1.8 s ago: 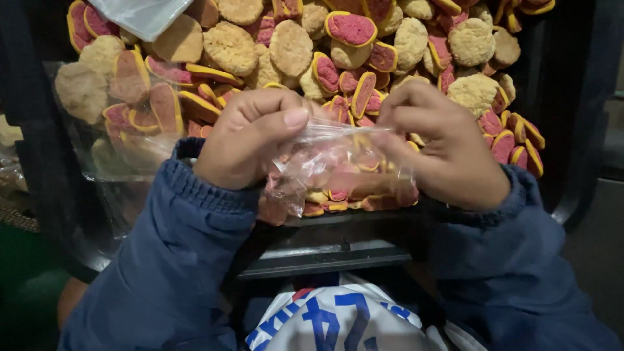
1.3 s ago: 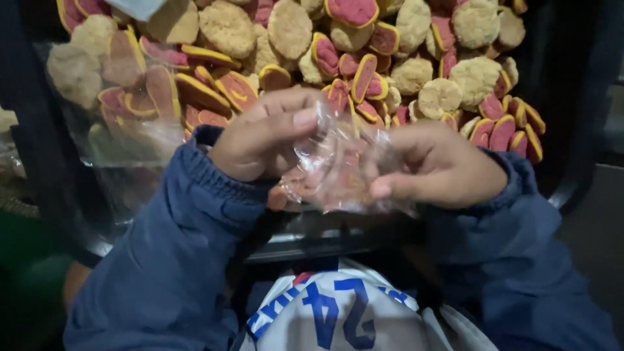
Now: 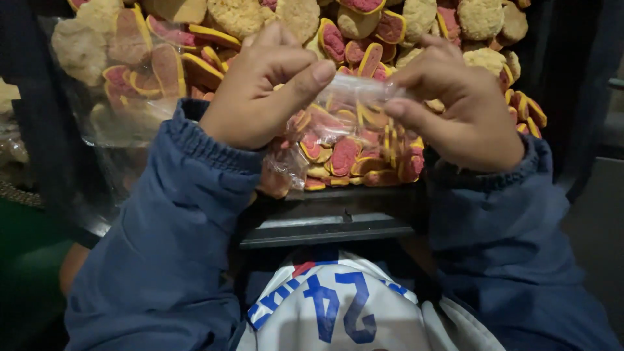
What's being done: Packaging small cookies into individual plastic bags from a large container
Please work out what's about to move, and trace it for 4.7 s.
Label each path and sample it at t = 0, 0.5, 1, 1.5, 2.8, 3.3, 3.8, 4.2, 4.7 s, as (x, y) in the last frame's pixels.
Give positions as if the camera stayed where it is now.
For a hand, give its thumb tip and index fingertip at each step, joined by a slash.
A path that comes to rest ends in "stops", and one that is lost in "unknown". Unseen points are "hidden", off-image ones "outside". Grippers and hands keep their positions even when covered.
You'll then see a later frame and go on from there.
small clear plastic bag: (353, 122) (326, 69) (329, 89) (333, 112) (336, 102) (333, 104) (333, 92) stops
pink and yellow oval cookie: hidden hidden hidden hidden (375, 58) (337, 93) hidden hidden hidden
left hand: (327, 73)/(309, 102) (292, 66)/(294, 50) (297, 73)/(308, 54) (319, 101)/(326, 82) (312, 97)/(332, 67) (311, 105)/(335, 72) (323, 107)/(349, 63) (318, 103)/(335, 73) (307, 100)/(330, 62)
right hand: (388, 105)/(389, 94) (354, 110)/(351, 88) (343, 113)/(350, 82) (362, 99)/(331, 92) (388, 64)/(394, 58) (351, 99)/(349, 87) (333, 92)/(339, 90) (347, 101)/(338, 92) (361, 104)/(378, 98)

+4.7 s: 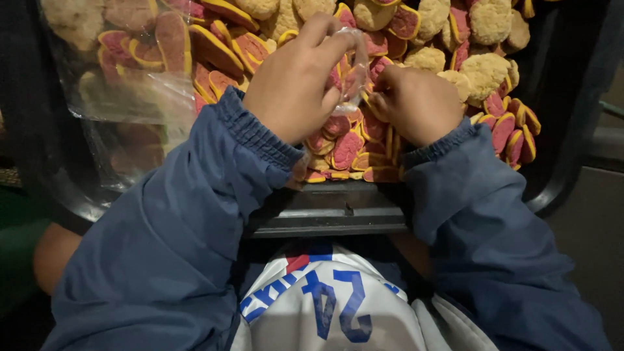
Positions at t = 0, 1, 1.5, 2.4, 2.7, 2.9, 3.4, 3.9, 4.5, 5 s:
pink and yellow oval cookie: hidden (378, 76) (392, 62) (343, 69) (342, 70) (342, 66) hidden hidden hidden hidden
left hand: (324, 84)/(353, 46) (328, 68)/(365, 31) (327, 61)/(363, 24) (333, 79)/(366, 37) (333, 76)/(369, 34) (335, 80)/(364, 36) (338, 83)/(373, 42) (336, 81)/(370, 34) (343, 73)/(370, 33) (339, 72)/(369, 36)
right hand: (371, 96)/(387, 91) (369, 108)/(380, 94) (405, 68)/(404, 63) (355, 80)/(357, 66) (354, 84)/(350, 66) (355, 85)/(350, 69) (345, 78)/(360, 97) (408, 50)/(392, 35) (386, 38)/outside (376, 36)/outside

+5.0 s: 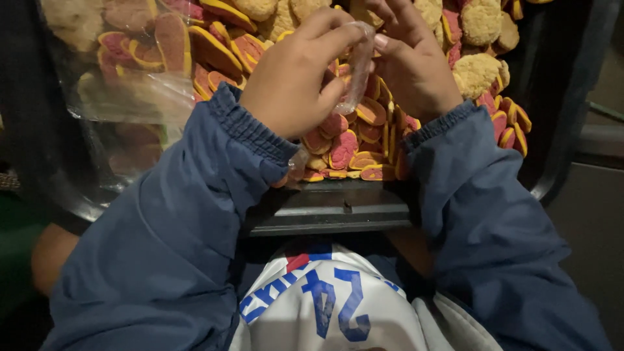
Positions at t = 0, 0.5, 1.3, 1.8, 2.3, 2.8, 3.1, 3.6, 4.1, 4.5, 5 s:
small clear plastic bag: (356, 70) (350, 67) (349, 64) (347, 59) (347, 73) (351, 73) (358, 70) (353, 68) (360, 77) (357, 78) (359, 72)
pink and yellow oval cookie: hidden hidden (403, 31) (359, 79) hidden hidden hidden hidden hidden hidden hidden
pink and yellow oval cookie: hidden hidden hidden hidden hidden hidden hidden (427, 28) (353, 84) hidden hidden
left hand: (337, 73)/(367, 38) (329, 60)/(365, 25) (327, 59)/(362, 18) (326, 65)/(358, 23) (338, 81)/(369, 31) (334, 79)/(369, 31) (336, 69)/(370, 29) (336, 63)/(363, 19) (349, 86)/(391, 53) (339, 84)/(387, 40) (327, 68)/(372, 19)
right hand: (373, 38)/outside (401, 20)/(406, 24) (412, 41)/(425, 34) (358, 100)/(370, 73) (347, 50)/(363, 59) (372, 57)/(376, 54) (376, 85)/(375, 76) (446, 38)/(471, 16) (362, 86)/(361, 79) (346, 95)/(340, 83) (374, 131)/(363, 75)

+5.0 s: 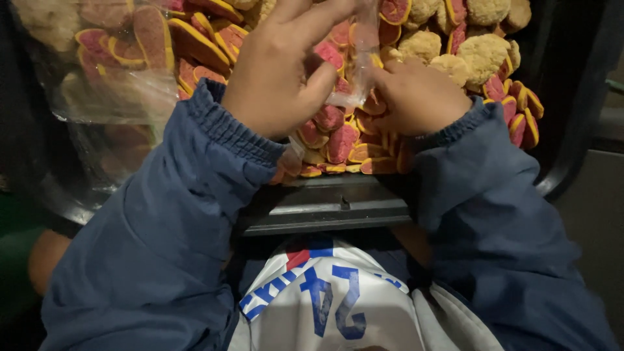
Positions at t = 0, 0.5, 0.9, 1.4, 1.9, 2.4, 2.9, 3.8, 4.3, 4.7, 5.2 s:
small clear plastic bag: (349, 60) (346, 61) (352, 60) (357, 62) (355, 63) (359, 62) (358, 54) (351, 54) (352, 56) (353, 54) (390, 86)
pink and yellow oval cookie: hidden (401, 47) (349, 60) hidden hidden hidden hidden hidden hidden hidden hidden
left hand: (315, 57)/outside (316, 54)/(361, 4) (332, 64)/(372, 19) (338, 64)/(378, 22) (323, 62)/(367, 14) (327, 56)/(365, 16) (331, 60)/(363, 9) (330, 61)/(363, 6) (321, 63)/(364, 6) (326, 59)/(363, 6) (344, 89)/(408, 37)
right hand: (373, 122)/(360, 63) (423, 51)/(413, 44) (352, 89)/(358, 67) (366, 88)/(344, 60) (385, 123)/(384, 94) (385, 118)/(405, 112) (480, 22)/outside (381, 73)/(356, 75) (396, 80)/(380, 60) (378, 101)/(370, 93) (512, 40)/(535, 0)

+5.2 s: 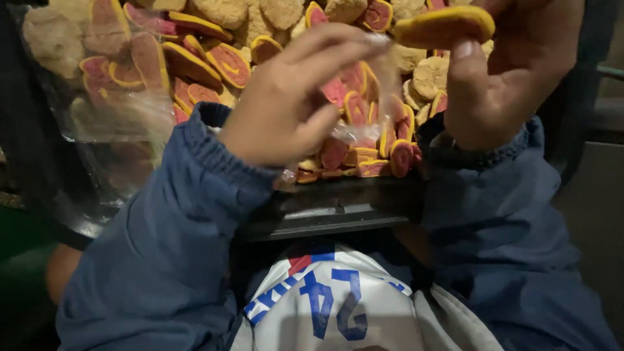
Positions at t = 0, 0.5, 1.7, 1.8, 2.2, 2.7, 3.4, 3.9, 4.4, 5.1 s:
small clear plastic bag: (361, 93) (330, 82) (337, 69) (338, 69) (336, 67) (335, 72) (337, 69) (338, 90) (333, 82) (338, 85)
pink and yellow oval cookie: (444, 27) (328, 74) hidden hidden hidden hidden hidden hidden hidden hidden
pink and yellow oval cookie: hidden hidden hidden hidden hidden (363, 92) (331, 82) hidden hidden hidden
left hand: (319, 99)/(372, 47) (315, 93)/(356, 34) (308, 86)/(342, 29) (306, 88)/(344, 30) (311, 86)/(340, 25) (324, 86)/(350, 24) (320, 95)/(361, 24) (322, 114)/(355, 46) (307, 99)/(346, 30) (313, 98)/(350, 36)
right hand: (466, 44)/(484, 6) (326, 82)/(347, 76) (354, 75)/(363, 61) (357, 74)/(354, 40) (381, 70)/(381, 58) (362, 104)/(363, 85) (343, 85)/(333, 72) (351, 110)/(356, 112) (344, 162)/(322, 144) (330, 156)/(313, 149)

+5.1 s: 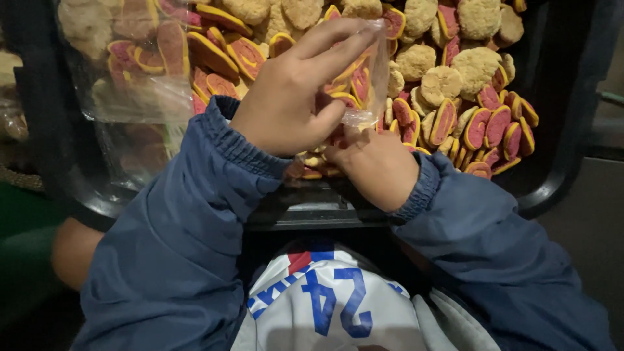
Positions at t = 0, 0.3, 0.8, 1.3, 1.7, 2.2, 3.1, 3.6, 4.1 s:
small clear plastic bag: (358, 78) (357, 76) (356, 89) (346, 85) (354, 83) (362, 109) (384, 92) (379, 142) (389, 138)
pink and yellow oval cookie: hidden hidden (384, 81) (349, 72) hidden hidden hidden hidden hidden
left hand: (332, 90)/(374, 31) (328, 93)/(375, 29) (328, 100)/(380, 44) (333, 100)/(383, 39) (323, 86)/(376, 35) (365, 72)/(378, 72) (371, 92)/(337, 83) (368, 88)/(339, 95) (363, 98)/(330, 87)
right hand: (341, 152)/(324, 144) (345, 164)/(330, 156) (393, 91)/(403, 77) (357, 78)/(366, 88) (364, 108)/(371, 84) (407, 97)/(417, 89) (398, 103)/(442, 87) (432, 115)/(458, 103) (444, 128)/(492, 108)

